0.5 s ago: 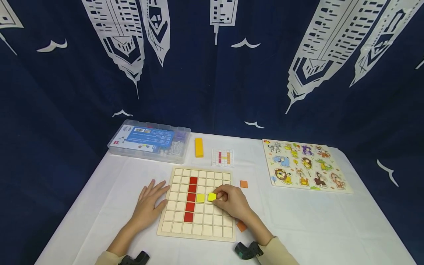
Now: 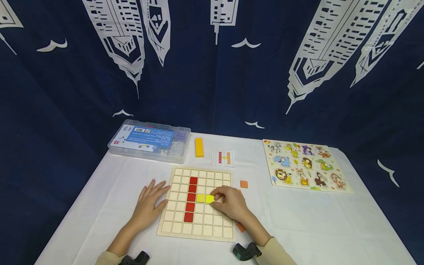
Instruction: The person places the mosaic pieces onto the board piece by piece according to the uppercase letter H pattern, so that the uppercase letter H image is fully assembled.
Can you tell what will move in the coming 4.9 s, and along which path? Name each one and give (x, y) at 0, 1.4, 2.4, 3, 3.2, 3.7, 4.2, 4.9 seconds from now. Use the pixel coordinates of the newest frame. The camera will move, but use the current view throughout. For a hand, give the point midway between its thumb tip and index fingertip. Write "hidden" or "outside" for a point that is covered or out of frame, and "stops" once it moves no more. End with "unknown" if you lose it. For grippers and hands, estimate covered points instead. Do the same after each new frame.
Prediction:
orange square tile: (244, 184) (244, 184) (244, 184) (246, 184) (247, 182) (234, 178) (220, 182) (218, 183)
right hand: (216, 200) (255, 181) (251, 186) (253, 186) (254, 185) (241, 180) (226, 182) (228, 183)

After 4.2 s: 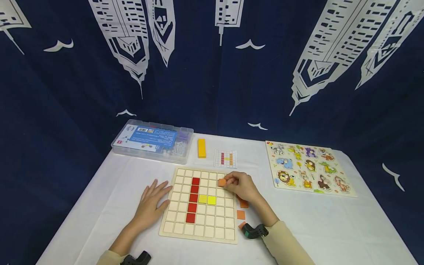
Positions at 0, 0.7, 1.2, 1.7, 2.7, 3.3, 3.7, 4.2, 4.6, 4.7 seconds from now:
orange square tile: (240, 195) (240, 195) (240, 195) (240, 195) (240, 195) (243, 193) (240, 189) (222, 191) stops
right hand: (229, 184) (231, 185) (251, 188) (250, 193) (248, 195) (251, 194) (247, 190) (229, 192) stops

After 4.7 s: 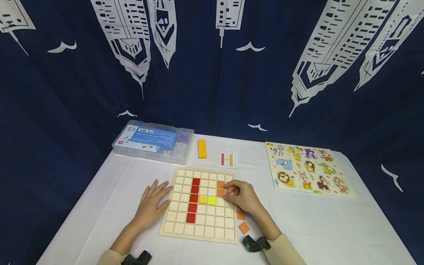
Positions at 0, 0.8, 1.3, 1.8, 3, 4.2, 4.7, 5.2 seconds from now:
orange square tile: (243, 205) (243, 205) (243, 205) (243, 205) (245, 203) (222, 201) stops
right hand: (229, 192) (251, 200) (249, 202) (249, 203) (251, 204) (227, 202) (229, 201) (250, 206)

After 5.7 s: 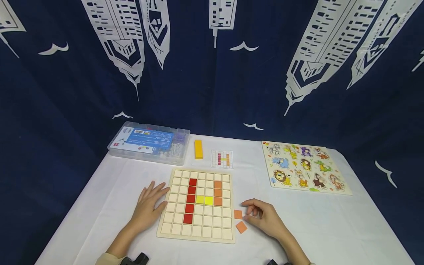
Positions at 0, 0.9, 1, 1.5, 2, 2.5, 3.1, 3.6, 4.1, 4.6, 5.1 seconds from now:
orange square tile: (238, 214) (238, 214) (238, 214) (238, 214) (240, 207) (220, 211) stops
right hand: (247, 211) (245, 214) (245, 214) (245, 215) (247, 209) (227, 212) (226, 211) (249, 220) (247, 224) stops

